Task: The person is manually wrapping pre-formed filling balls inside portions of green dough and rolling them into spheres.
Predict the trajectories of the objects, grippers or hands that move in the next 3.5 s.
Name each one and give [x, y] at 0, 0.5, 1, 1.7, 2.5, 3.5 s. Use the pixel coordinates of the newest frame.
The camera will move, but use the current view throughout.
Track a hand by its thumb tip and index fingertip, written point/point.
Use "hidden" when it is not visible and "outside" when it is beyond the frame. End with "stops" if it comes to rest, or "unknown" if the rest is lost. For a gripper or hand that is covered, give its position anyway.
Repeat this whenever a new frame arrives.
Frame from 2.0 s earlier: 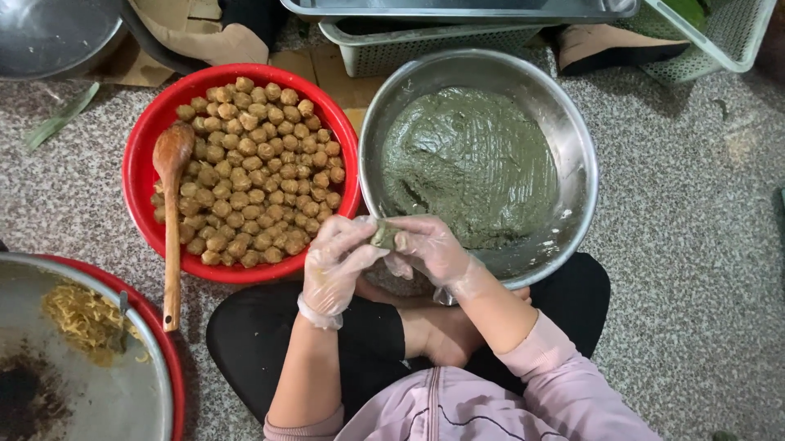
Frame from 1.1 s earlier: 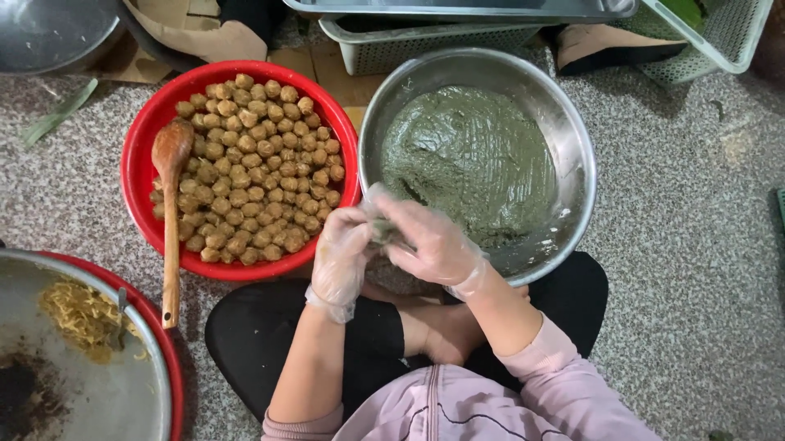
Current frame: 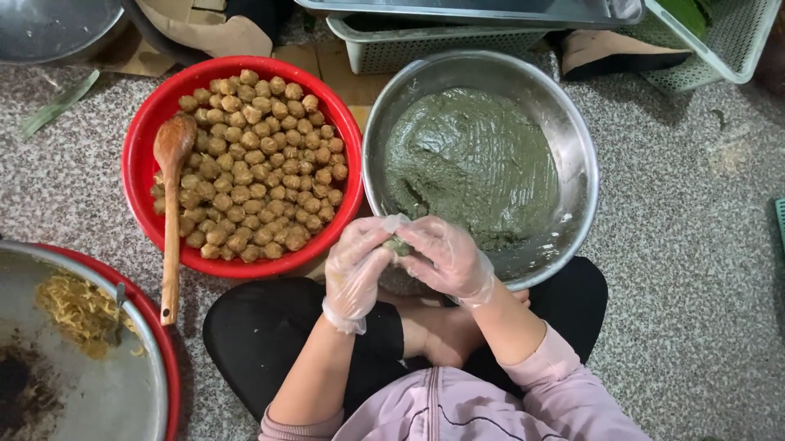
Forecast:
green dough ball: [396, 246] [395, 239] [390, 240] [390, 235] [375, 238] hidden
left hand: [401, 249]/[398, 231] [382, 242]/[387, 225] [379, 235]/[385, 225] [377, 235]/[384, 218] [357, 207]/[382, 206] [368, 213]/[373, 199]
right hand: [402, 261]/[397, 230] [385, 262]/[389, 213] [391, 253]/[387, 225] [393, 250]/[390, 225] [372, 257]/[366, 211] [377, 244]/[376, 215]

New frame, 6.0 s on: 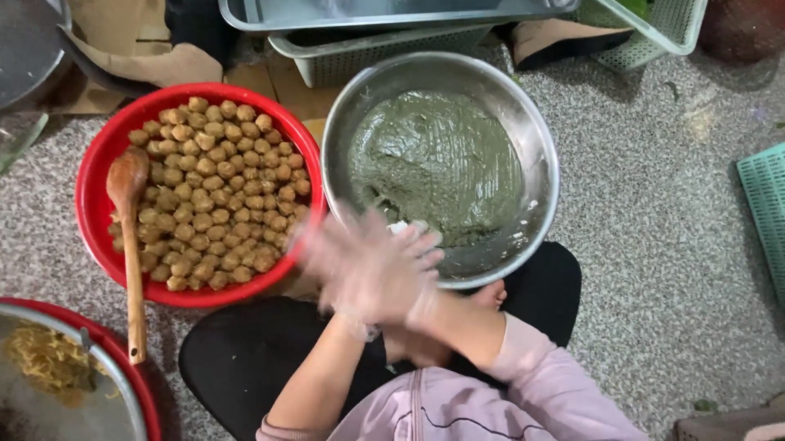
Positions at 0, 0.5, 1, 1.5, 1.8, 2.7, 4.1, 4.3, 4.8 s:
green dough ball: hidden [424, 220] [420, 225] [451, 153] [475, 11] hidden hidden hidden hidden
left hand: [354, 231]/[376, 232] [301, 216]/[350, 201] [312, 219]/[345, 216] [316, 220]/[344, 218] [323, 222]/[349, 213] [314, 217]/[337, 211] [384, 229]/[396, 223] [376, 223]/[385, 218] [330, 314]/[365, 208]
right hand: [324, 330]/[290, 284] [440, 182]/[414, 210] [427, 201]/[416, 208] [472, 121]/[456, 134] outside [395, 209]/[360, 196] [380, 266]/[390, 251] [387, 248]/[383, 239] [333, 288]/[322, 228]

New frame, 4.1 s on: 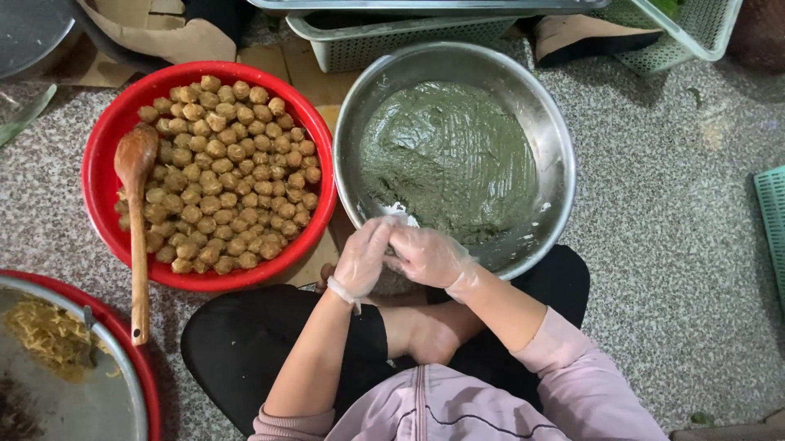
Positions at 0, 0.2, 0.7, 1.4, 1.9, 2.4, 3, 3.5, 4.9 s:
green dough ball: hidden hidden hidden hidden [376, 236] [221, 230] [245, 211] [324, 205] [359, 237]
golden-brown filling ball: hidden hidden hidden hidden hidden hidden [295, 173] [333, 217] hidden
left hand: [388, 225]/[399, 219] [379, 219]/[389, 213] [330, 311]/[368, 204] [375, 228]/[386, 211] [363, 227]/[380, 232] [201, 224]/[208, 207] [247, 205]/[242, 200] [331, 222]/[323, 191] [350, 236]/[353, 224]
right hand: [382, 263]/[393, 247] [390, 244]/[387, 235] [335, 284]/[324, 223] [369, 216]/[399, 136] [373, 242]/[373, 216] [289, 169]/[272, 171] [302, 183]/[303, 177] [332, 228]/[327, 214] [348, 266]/[348, 213]

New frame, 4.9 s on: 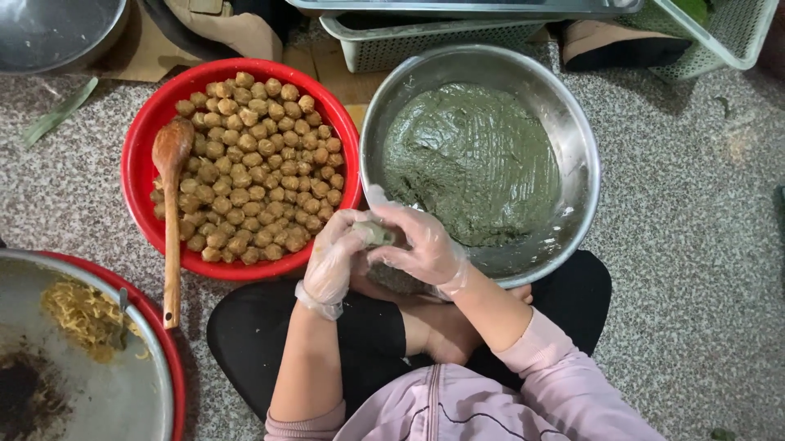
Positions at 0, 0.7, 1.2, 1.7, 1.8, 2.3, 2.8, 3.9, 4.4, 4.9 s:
green dough ball: [378, 234] [374, 228] [377, 227] [385, 223] [383, 226] [393, 237] [393, 228] hidden hidden hidden
left hand: [368, 232]/[371, 221] [372, 240]/[370, 215] [380, 237]/[376, 208] [387, 237]/[388, 210] [374, 233]/[382, 214] [380, 234]/[395, 226] [385, 238]/[386, 209] [394, 235]/[401, 213] [357, 207]/[389, 200] [342, 194]/[388, 183]
right hand: [366, 261]/[368, 210] [380, 235]/[382, 219] [391, 232]/[387, 226] [387, 237]/[380, 209] [375, 257]/[383, 200] [375, 277]/[379, 217] [397, 240]/[395, 221] [387, 224]/[384, 174] [332, 337]/[294, 250] [357, 254]/[354, 210]

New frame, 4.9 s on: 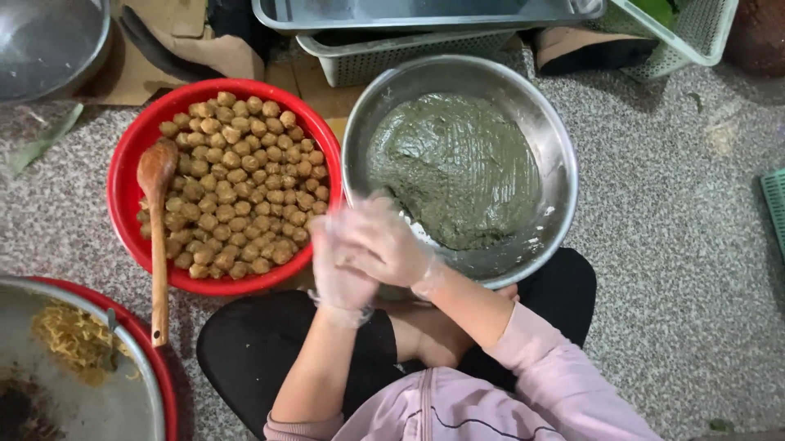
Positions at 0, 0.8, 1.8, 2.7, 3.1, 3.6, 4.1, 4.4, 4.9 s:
green dough ball: hidden hidden hidden [390, 205] [380, 230] hidden hidden hidden hidden
left hand: [320, 205]/[364, 191] [320, 216]/[342, 203] [300, 210]/[327, 202] [318, 213]/[341, 208] [367, 220]/[372, 213] [373, 230]/[380, 232] [376, 214]/[381, 197] [360, 236]/[378, 224] [347, 220]/[363, 212]
right hand: [339, 264]/[333, 220] [431, 193]/[412, 200] [424, 213]/[398, 183] [386, 209]/[386, 204] [381, 253]/[366, 205] [369, 254]/[371, 232] [369, 227]/[386, 173] [337, 220]/[354, 150] [335, 259]/[341, 185]

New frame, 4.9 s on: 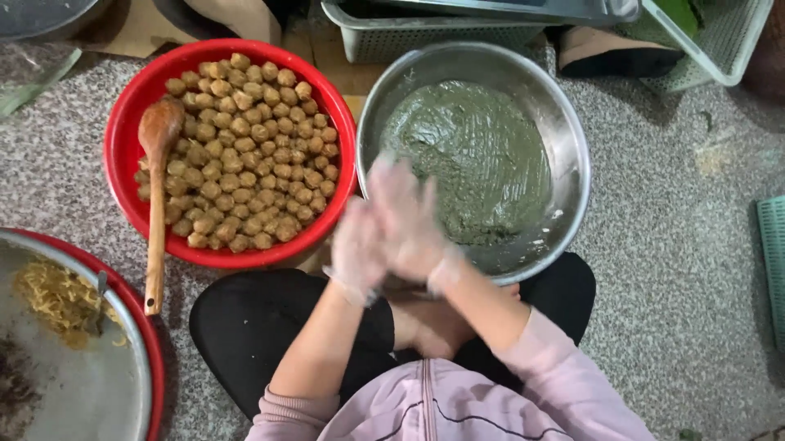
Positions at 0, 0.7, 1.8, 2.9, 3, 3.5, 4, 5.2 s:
green dough ball: hidden hidden [229, 202] [344, 219] [335, 216] [357, 219] [364, 222] [389, 250]
left hand: [364, 205]/[382, 199] [381, 208]/[392, 192] [243, 187]/[233, 177] [345, 227]/[334, 192] [341, 220]/[325, 186] [366, 237]/[354, 202] [355, 217]/[353, 205] [370, 206]/[402, 243]
right hand: [352, 243]/[365, 168] [387, 229]/[405, 179] [312, 150]/[313, 149] [335, 232]/[323, 193] [339, 225]/[326, 193] [357, 257]/[355, 198] [355, 245]/[357, 196] [379, 262]/[371, 222]

